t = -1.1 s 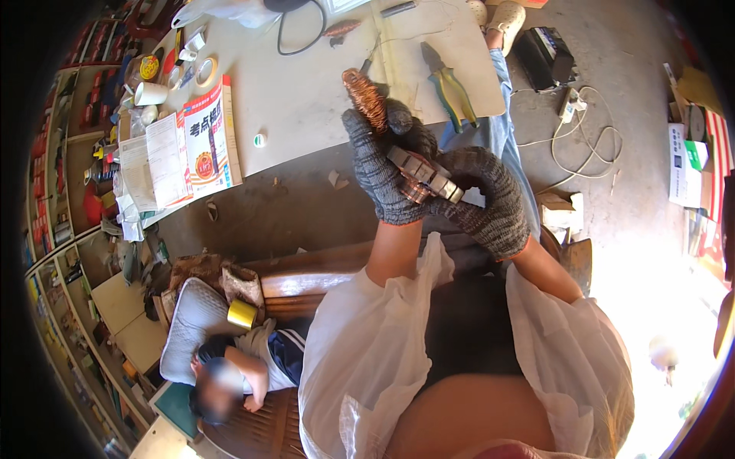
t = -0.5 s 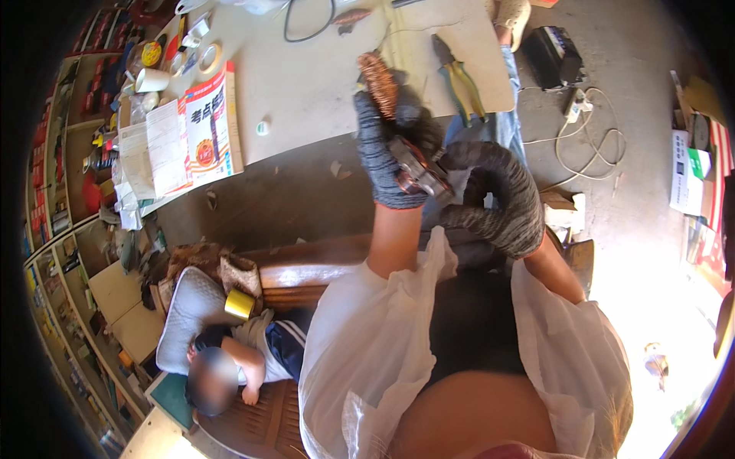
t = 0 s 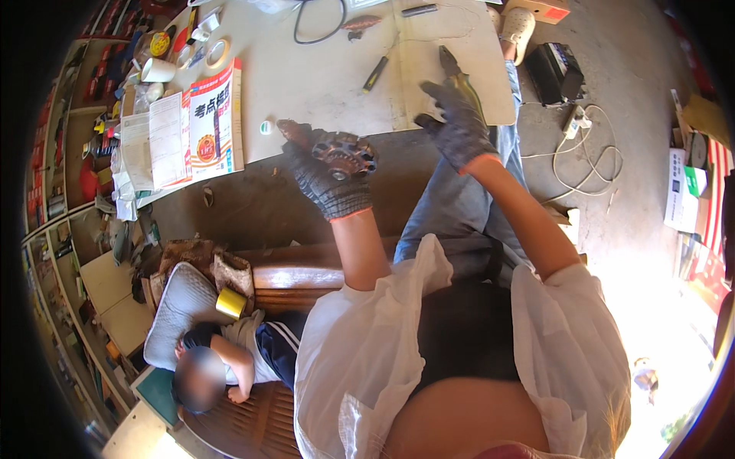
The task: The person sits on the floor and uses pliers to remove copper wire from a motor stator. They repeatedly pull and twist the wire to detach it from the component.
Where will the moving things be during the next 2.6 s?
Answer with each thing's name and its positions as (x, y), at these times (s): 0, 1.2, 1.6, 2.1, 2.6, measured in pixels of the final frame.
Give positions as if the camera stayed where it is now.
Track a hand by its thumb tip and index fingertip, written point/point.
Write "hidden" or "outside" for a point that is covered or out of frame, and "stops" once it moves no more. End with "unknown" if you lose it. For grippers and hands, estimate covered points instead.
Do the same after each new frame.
round metal motor stator with copper windings: (345, 155) (383, 143) (389, 141) (392, 139) (398, 143)
wound bundle of copper wire: (295, 132) (312, 117) (311, 112) (316, 111) (325, 111)
screwdriver with black and yellow handle: (379, 69) (449, 158) (468, 175) (464, 175) (456, 179)
left hand: (288, 140)/(311, 138) (304, 131)/(323, 118) (308, 131)/(326, 117) (312, 130)/(328, 116) (321, 127)/(337, 115)
right hand: (422, 115)/(429, 85) (480, 170)/(473, 154) (479, 186)/(487, 171) (475, 189)/(484, 173) (471, 193)/(479, 175)

